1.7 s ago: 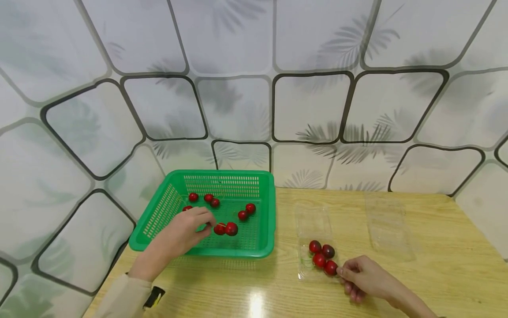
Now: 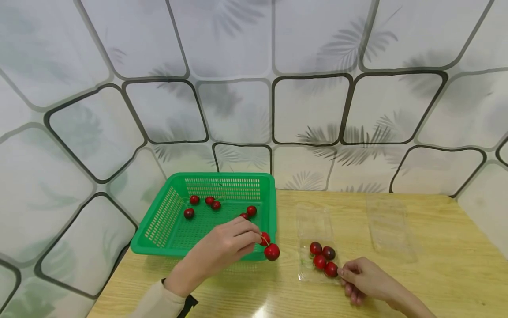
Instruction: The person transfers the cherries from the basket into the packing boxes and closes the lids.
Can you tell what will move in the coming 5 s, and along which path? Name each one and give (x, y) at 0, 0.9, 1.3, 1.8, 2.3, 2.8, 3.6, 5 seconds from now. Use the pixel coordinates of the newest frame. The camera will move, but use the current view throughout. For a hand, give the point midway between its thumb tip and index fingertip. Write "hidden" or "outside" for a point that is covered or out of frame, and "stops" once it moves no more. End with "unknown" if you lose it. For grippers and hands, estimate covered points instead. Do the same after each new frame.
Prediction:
pair of red cherries: (269, 246) (284, 252) (291, 255) (304, 269) (308, 269) (312, 271) (313, 266) hidden
left hand: (258, 244) (278, 251) (285, 252) (299, 262) (305, 263) (308, 259) (312, 250) (326, 263)

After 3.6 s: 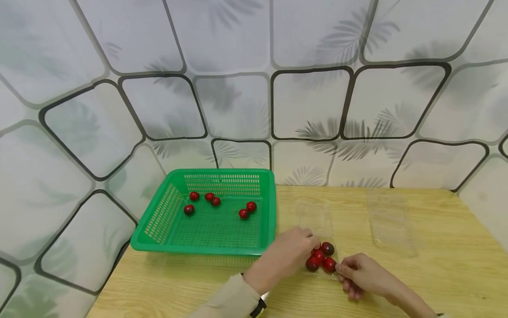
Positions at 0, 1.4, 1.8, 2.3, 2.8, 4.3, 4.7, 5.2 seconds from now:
clear plastic clamshell box: (318, 245) (318, 245) (318, 245) (322, 249) (326, 250) (330, 250) (330, 246) (329, 244)
left hand: (311, 247) (325, 259) (323, 260) (302, 277) (312, 279) stops
right hand: (338, 275) (337, 275) (339, 275) (345, 278) (348, 280) (336, 199) (338, 196) (343, 197)

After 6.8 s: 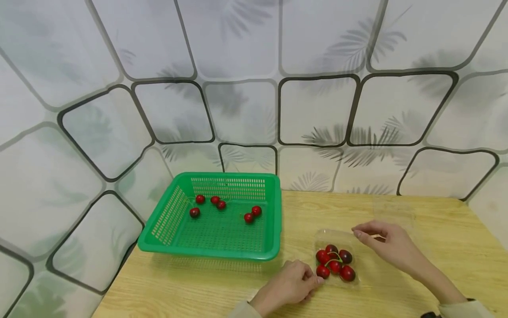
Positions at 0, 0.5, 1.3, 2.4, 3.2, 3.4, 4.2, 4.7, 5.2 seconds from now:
right hand: (353, 231) (351, 253) (349, 271) (358, 261) (361, 282) stops

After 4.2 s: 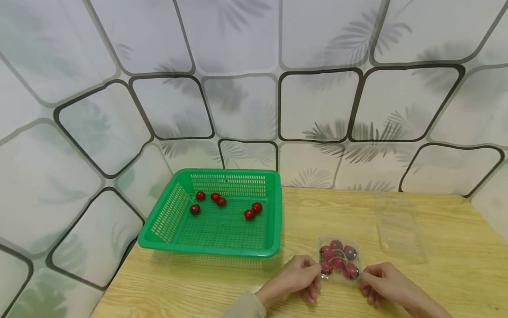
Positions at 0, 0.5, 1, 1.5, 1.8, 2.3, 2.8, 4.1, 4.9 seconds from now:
clear plastic clamshell box: (339, 260) (337, 259) (338, 259) (339, 259) (338, 259) (339, 259) (340, 260) (338, 260) (340, 245)
left hand: (320, 275) (320, 277) (319, 278) (319, 277) (319, 277) (318, 277) (319, 280) (258, 254) (256, 253)
right hand: (361, 284) (360, 282) (360, 283) (361, 284) (360, 284) (360, 285) (363, 287) (342, 272) (342, 255)

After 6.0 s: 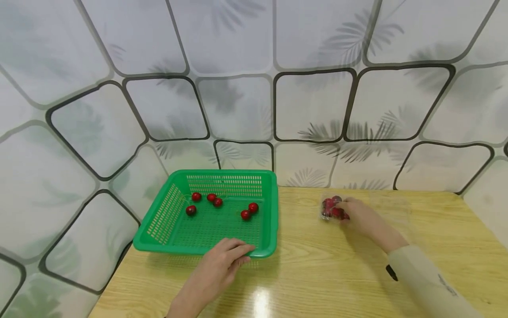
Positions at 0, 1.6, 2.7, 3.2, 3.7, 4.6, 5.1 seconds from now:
clear plastic clamshell box: (395, 225) (393, 229) (383, 254) (378, 274) (364, 267) (338, 255) (336, 256)
left hand: (252, 254) (253, 254) (245, 227) (241, 220) (239, 215) (244, 206) (244, 216)
right hand: (337, 216) (419, 246) (409, 287) (416, 309) unknown

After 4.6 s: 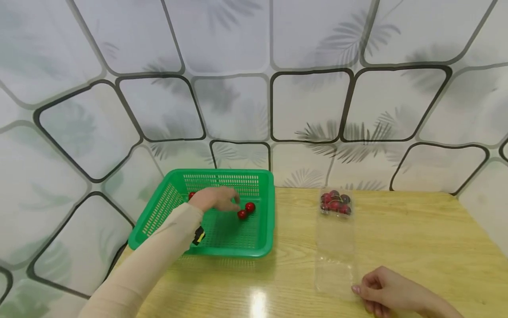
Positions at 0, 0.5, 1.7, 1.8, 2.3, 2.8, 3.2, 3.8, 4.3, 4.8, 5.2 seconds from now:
clear plastic clamshell box: (336, 256) (334, 258) (334, 260) (333, 260) (332, 259) (331, 259) (327, 256) stops
pair of red cherries: (246, 211) (245, 215) (248, 227) (248, 227) (246, 226) (240, 230) (235, 230) (234, 229) (232, 228) (241, 221) (247, 211)
left hand: (240, 207) (241, 218) (242, 232) (242, 233) (239, 235) (233, 226) (233, 228) (228, 224) (225, 220) (232, 217) (237, 212)
right hand: (360, 296) (361, 301) (359, 302) (359, 302) (358, 302) (355, 300) (350, 298) (346, 294) (343, 292) stops

